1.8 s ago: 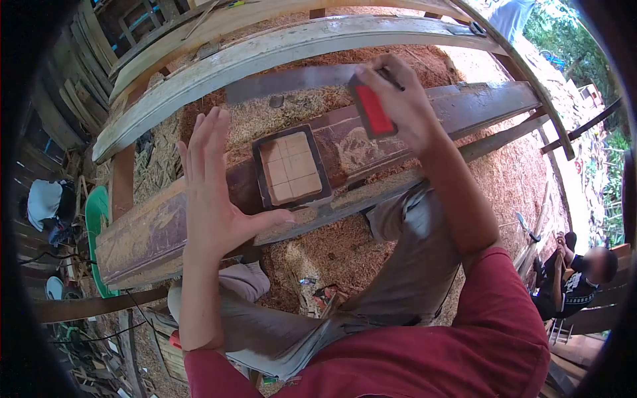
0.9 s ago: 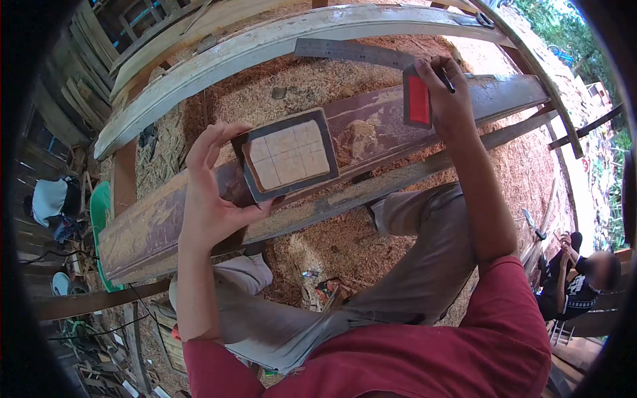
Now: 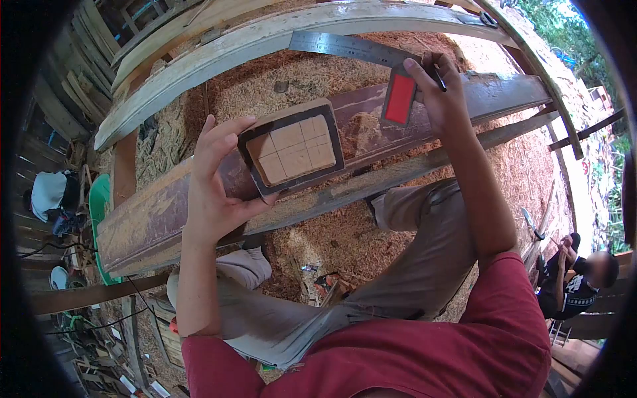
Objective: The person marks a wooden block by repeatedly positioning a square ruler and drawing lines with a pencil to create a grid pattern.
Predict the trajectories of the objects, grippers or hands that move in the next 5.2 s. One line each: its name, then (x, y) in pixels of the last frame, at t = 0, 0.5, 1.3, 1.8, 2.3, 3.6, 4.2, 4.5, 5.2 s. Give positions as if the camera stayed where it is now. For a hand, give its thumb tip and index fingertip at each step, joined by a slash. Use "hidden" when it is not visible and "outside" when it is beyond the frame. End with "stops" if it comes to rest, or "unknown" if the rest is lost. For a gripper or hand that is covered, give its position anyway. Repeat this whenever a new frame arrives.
steel try square with red handle: (378, 55) (369, 56) (327, 159) (332, 167) (332, 172) (324, 121) (323, 176) (326, 171) (326, 170)
black pencil: (436, 76) (438, 71) (406, 150) (393, 158) (385, 150) (381, 108) (363, 146) (366, 139) (362, 138)
left hand: (278, 189)/(243, 134) (279, 204)/(246, 116) (282, 201)/(250, 125) (286, 201)/(274, 159) (274, 197)/(267, 163) (254, 167)/(222, 113) (281, 191)/(276, 157) (281, 184)/(284, 158) (287, 186)/(285, 164)
right hand: (408, 59)/(417, 67) (405, 62)/(421, 59) (377, 175)/(382, 165) (383, 178)/(378, 166) (368, 184)/(362, 156) (341, 134)/(354, 102) (337, 192)/(345, 151) (339, 187)/(345, 143) (339, 189)/(339, 137)

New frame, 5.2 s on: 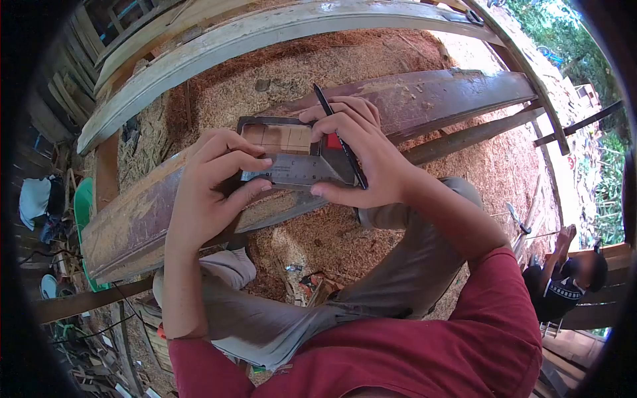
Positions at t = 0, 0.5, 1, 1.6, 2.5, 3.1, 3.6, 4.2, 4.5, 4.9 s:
steel try square with red handle: (304, 170) (303, 171) (298, 168) (280, 171) (278, 169) (287, 170) stops
black pencil: (340, 136) (337, 135) (324, 141) (317, 152) (316, 157) (320, 156) (329, 153) (328, 155) (327, 155) (331, 151)
left hand: (265, 187)/(262, 164) (264, 188)/(261, 167) (263, 189)/(262, 167) (237, 190)/(244, 170) (227, 181)/(239, 155) (231, 181)/(238, 154) stops
right hand: (318, 189)/(317, 136) (316, 188)/(312, 132) (304, 184)/(306, 146) (301, 185)/(302, 166) (312, 189)/(302, 168) (316, 192)/(304, 168) (310, 190)/(309, 165) (308, 193)/(311, 172) (310, 192)/(310, 172) (313, 189)/(312, 170)

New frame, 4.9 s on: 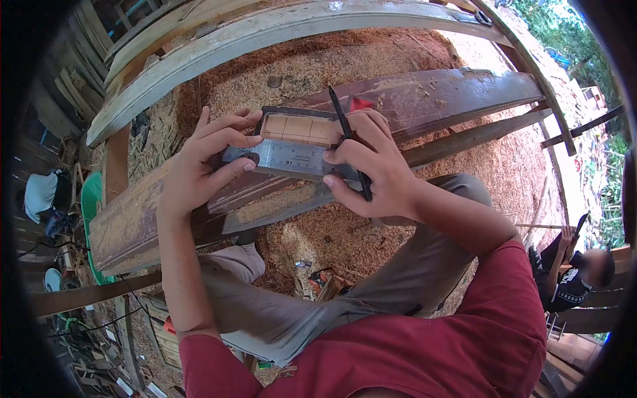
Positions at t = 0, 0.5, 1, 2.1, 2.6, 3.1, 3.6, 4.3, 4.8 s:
dark-rimmed wooden block with grid: (299, 134) (299, 134) (296, 133) (312, 134) (318, 150) (307, 154) (310, 158) (313, 163) (315, 162)
steel try square with red handle: (307, 159) (306, 159) (305, 158) (322, 174) (313, 200) (300, 203) (296, 196) stops
black pencil: (351, 142) (351, 143) (348, 141) (379, 143) (380, 127) (377, 95) (309, 74) (283, 83) (275, 86)
left hand: (251, 168)/(258, 143) (250, 167)/(258, 144) (242, 168)/(259, 143) (249, 166)/(262, 148) (282, 182)/(269, 144) (285, 188)/(269, 142) (278, 188)/(263, 139) stops
right hand: (333, 179)/(333, 160) (332, 179)/(331, 160) (332, 180)/(333, 162) (365, 200)/(337, 142) (371, 187)/(352, 134) (355, 106)/(333, 100) (290, 102)/(296, 90) (268, 115)/(283, 103) (266, 116)/(281, 97)

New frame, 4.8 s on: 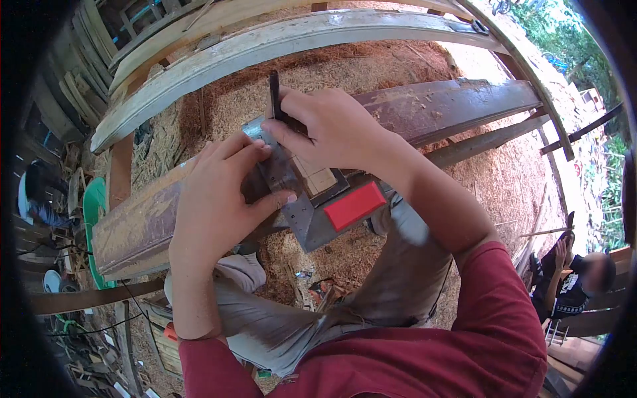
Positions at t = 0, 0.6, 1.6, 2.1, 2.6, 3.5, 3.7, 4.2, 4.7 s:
dark-rimmed wooden block with grid: (314, 175) (313, 174) (315, 181) (299, 167) (298, 156) (311, 173) (317, 179) (307, 182) (312, 180)
black pencil: (276, 101) (264, 99) (277, 120) (288, 151) (295, 174) (256, 93) (252, 120) (290, 133) (282, 122)
right hand: (267, 131)/(281, 112) (263, 130)/(280, 114) (275, 153)/(292, 140) (288, 181)/(289, 153) (298, 203)/(312, 183) (258, 130)/(275, 121) (258, 144)/(268, 131) (296, 174)/(295, 165) (286, 161)/(286, 152)

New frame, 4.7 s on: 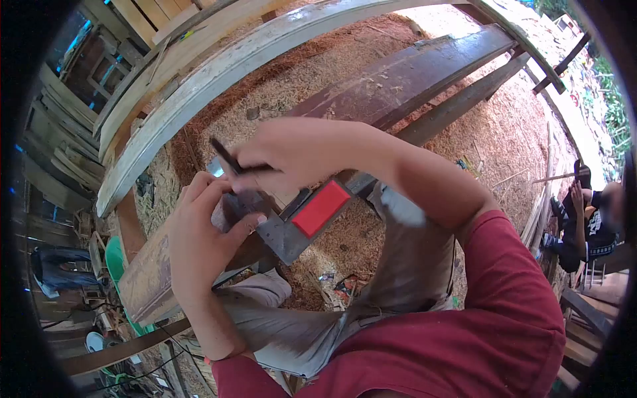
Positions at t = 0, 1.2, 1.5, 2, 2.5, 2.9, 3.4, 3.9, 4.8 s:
dark-rimmed wooden block with grid: (277, 197) (266, 182) (262, 188) (250, 190) (252, 192) (255, 188) stops
steel try square with red handle: (273, 227) (269, 218) (272, 208) (291, 135) (285, 152) (286, 152) (286, 150) (288, 150) (284, 126)
black pencil: (227, 157) (309, 205) (313, 189) (331, 130) (328, 141) (327, 142) (325, 144) (325, 147) (326, 132)
left hand: (256, 221)/(233, 189) (276, 255)/(236, 176) (284, 232)/(227, 158) (271, 216)/(200, 185) (275, 216)/(198, 190) (278, 221)/(200, 173) (281, 220)/(201, 172) (280, 220)/(206, 171) (260, 242)/(188, 161)
right hand: (238, 191)/(242, 181) (328, 242)/(288, 212) (325, 232)/(288, 197) (321, 163)/(308, 131) (330, 171)/(306, 145) (330, 171)/(303, 144) (328, 175)/(299, 145) (328, 174)/(300, 146) (319, 168)/(297, 128)

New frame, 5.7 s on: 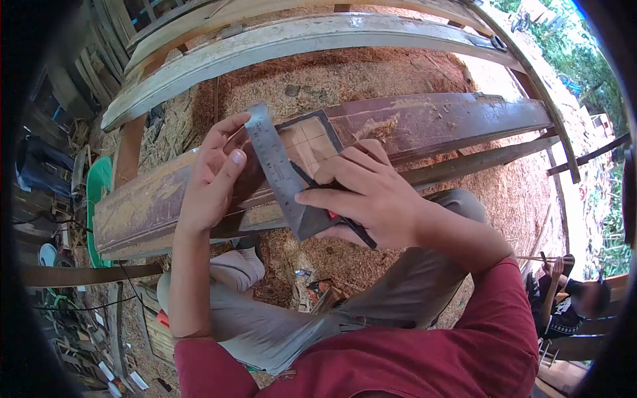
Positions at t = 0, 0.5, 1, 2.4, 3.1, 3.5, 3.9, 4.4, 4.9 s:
dark-rimmed wooden block with grid: (304, 151) (308, 148) (310, 156) (315, 156) (292, 152) (292, 152) (274, 159) (268, 159) (276, 158)
steel try square with red handle: (291, 194) (282, 191) (394, 93) (341, 124) (324, 145) (323, 152) (303, 174) stops
black pencil: (333, 204) (325, 207) (454, 163) (390, 109) (372, 126) (365, 143) (357, 175) (346, 174) (347, 177)
left hand: (247, 156)/(246, 114) (253, 152)/(243, 109) (303, 207)/(263, 109) (313, 193)/(292, 120) (276, 190)/(282, 127) (263, 177)/(272, 123) (283, 184)/(277, 122) (277, 186)/(255, 117) (281, 182)/(266, 124)
right hand: (329, 235)/(303, 202) (321, 236)/(299, 204) (415, 119)/(414, 95) (367, 119)/(369, 91) (345, 155)/(345, 122) (345, 181)/(335, 137) (343, 231)/(325, 167) (330, 223)/(314, 166) (333, 222)/(318, 176)

